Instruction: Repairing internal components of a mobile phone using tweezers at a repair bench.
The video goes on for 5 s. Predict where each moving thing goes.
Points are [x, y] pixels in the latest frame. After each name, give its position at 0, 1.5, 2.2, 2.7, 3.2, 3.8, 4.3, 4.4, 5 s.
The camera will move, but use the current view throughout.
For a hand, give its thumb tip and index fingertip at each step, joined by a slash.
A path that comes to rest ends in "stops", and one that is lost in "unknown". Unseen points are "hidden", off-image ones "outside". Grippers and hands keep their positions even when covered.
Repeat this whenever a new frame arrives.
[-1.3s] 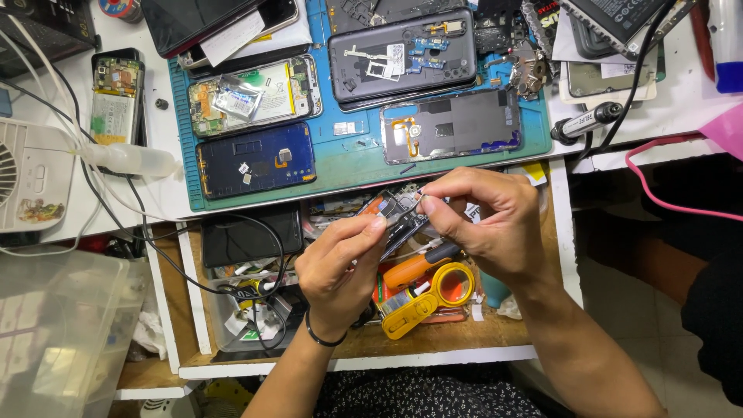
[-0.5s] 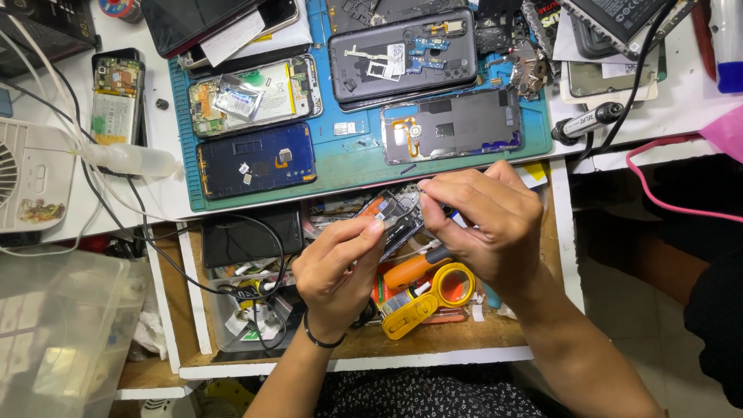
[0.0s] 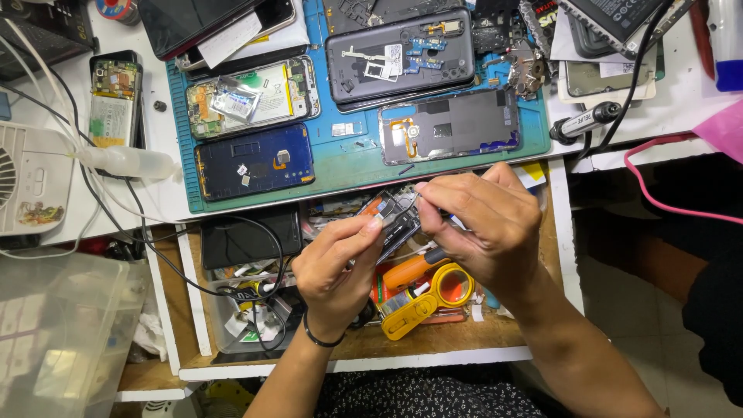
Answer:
left hand: [383, 229]/[384, 226] [387, 229]/[389, 226] [381, 231]/[385, 232] [370, 230]/[380, 228] [369, 230]/[380, 225] [369, 234]/[379, 232] [373, 235]/[373, 234] stops

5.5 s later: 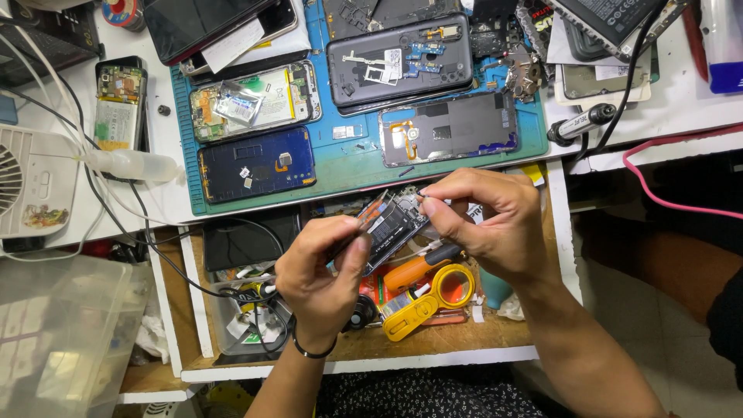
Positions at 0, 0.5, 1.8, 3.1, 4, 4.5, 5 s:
metal tweezers: [354, 231] [352, 219] [371, 235] [354, 241] [352, 222] [354, 222] [363, 221]
tiny phone flex part: [421, 197] [394, 209] [393, 203] [375, 218] [377, 207] [382, 204] [394, 198]
left hand: [365, 232]/[355, 220] [382, 223]/[373, 204] [408, 244]/[385, 209] [376, 226]/[369, 223] [368, 210]/[375, 218] [372, 209]/[376, 219] [382, 212]/[387, 218]
right hand: [427, 199]/[420, 199] [400, 212]/[391, 213] [397, 206]/[389, 206] [389, 228]/[368, 224] [407, 216]/[379, 202] [412, 210]/[389, 195] [398, 219]/[407, 179]

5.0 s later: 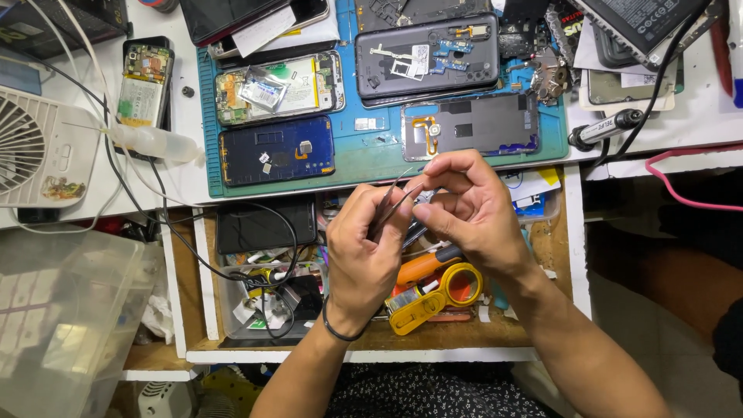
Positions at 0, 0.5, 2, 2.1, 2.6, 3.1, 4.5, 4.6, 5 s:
metal tweezers: [387, 209] [387, 210] [393, 233] [400, 231] [418, 228] [418, 228] [379, 222] [389, 217] [400, 214]
tiny phone flex part: [416, 189] [420, 190] [445, 187] [447, 188] [449, 190] [449, 191] [443, 196] stops
left hand: [407, 200]/[410, 207] [410, 204]/[413, 208] [414, 224]/[405, 184] [418, 227]/[408, 187] [419, 231]/[422, 216] [417, 227]/[423, 214] [418, 212]/[408, 200] [428, 210]/[422, 205] [434, 208]/[434, 208]
right hand: [418, 210]/[429, 172] [435, 190]/[443, 169] [451, 183]/[451, 186] [455, 180]/[452, 185] [455, 191]/[457, 192] [456, 197]/[455, 195] [450, 198]/[449, 196] [449, 199]/[448, 197] [444, 200]/[444, 199]

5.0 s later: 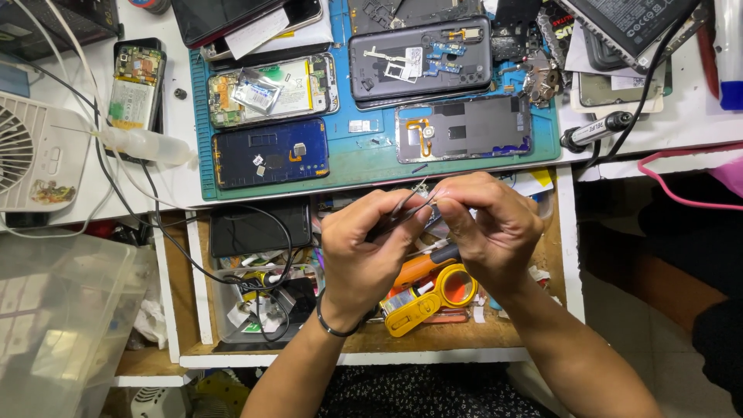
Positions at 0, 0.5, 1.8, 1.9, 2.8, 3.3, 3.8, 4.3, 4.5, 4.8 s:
metal tweezers: [395, 216] [388, 212] [345, 176] [345, 177] [453, 187] [540, 195] [524, 192] [526, 194] [521, 200] [528, 193]
tiny phone flex part: [434, 199] [449, 193] hidden hidden hidden hidden hidden hidden hidden hidden
black USB cable: [284, 269] [284, 269] [284, 269] [284, 269] [284, 269] [284, 269] [284, 269] [235, 307] [218, 322] [194, 304]
left hand: [428, 209]/[428, 209] [416, 203]/[416, 205] [356, 173]/[357, 172] [354, 174]/[355, 172] [385, 286]/[389, 273] [203, 254]/[201, 242] [260, 310]/[255, 314] [277, 299]/[272, 285] [259, 317]/[261, 314] [223, 276]/[153, 260]
right hand: [438, 202]/[438, 200] [459, 188]/[453, 190] [490, 166]/[484, 170] [490, 164]/[484, 169] [599, 185]/[578, 188] [570, 174]/[541, 158] [571, 182]/[533, 143] [569, 179]/[533, 137] [558, 177]/[525, 146] [571, 181]/[534, 137]

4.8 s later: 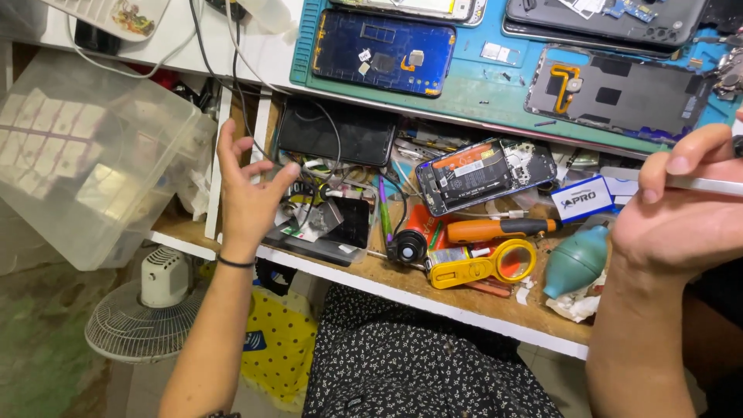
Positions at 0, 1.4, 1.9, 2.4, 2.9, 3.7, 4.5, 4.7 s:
metal tweezers: [697, 183] [691, 181] [716, 177] outside outside outside [548, 218] [456, 235]
black cylindrical UV lamp: [407, 247] [407, 247] [401, 224] [391, 186] [415, 91] [494, 94] [480, 102] [480, 102]
black USB cable: [296, 176] [294, 177] [349, 181] stops
left hand: [295, 166]/[229, 123] [251, 189]/[246, 180] [402, 271]/[424, 231] [392, 212]/[400, 160] [417, 94]/[400, 66] [503, 117]/[506, 84] [522, 235]/[534, 224] [454, 247]/[457, 234]
right hand: outside/[739, 121] outside/[730, 125] outside outside outside outside [604, 275]/[565, 117] [699, 153]/[681, 78]

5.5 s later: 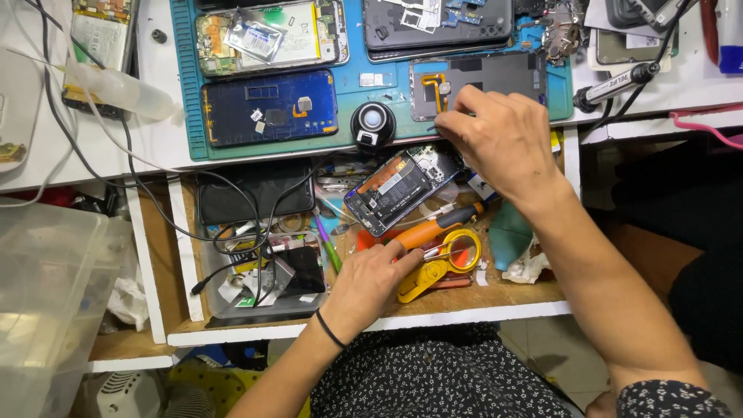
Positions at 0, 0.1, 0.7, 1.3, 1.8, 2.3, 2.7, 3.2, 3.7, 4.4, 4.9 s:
tiny phone flex part: hidden hidden hidden hidden hidden hidden [430, 163] [448, 191] [457, 200] [453, 193] hidden
left hand: [401, 272]/[419, 258] [397, 271]/[416, 257] [394, 252]/[429, 230] [412, 214]/[423, 206] [426, 202]/[435, 190] [416, 213]/[422, 198] [425, 184]/[429, 163] [431, 191]/[435, 187] [447, 194]/[456, 191] [441, 191]/[449, 188] [424, 178]/[431, 159]
right hand: [444, 122]/[444, 126] [445, 123]/[446, 127] [443, 120]/[460, 118] [459, 118]/[465, 123] [453, 120]/[463, 124] [442, 128]/[458, 122] [436, 156]/[450, 163] [456, 194]/[449, 187] [462, 200]/[453, 198] [460, 191]/[452, 194] [465, 147]/[465, 146]

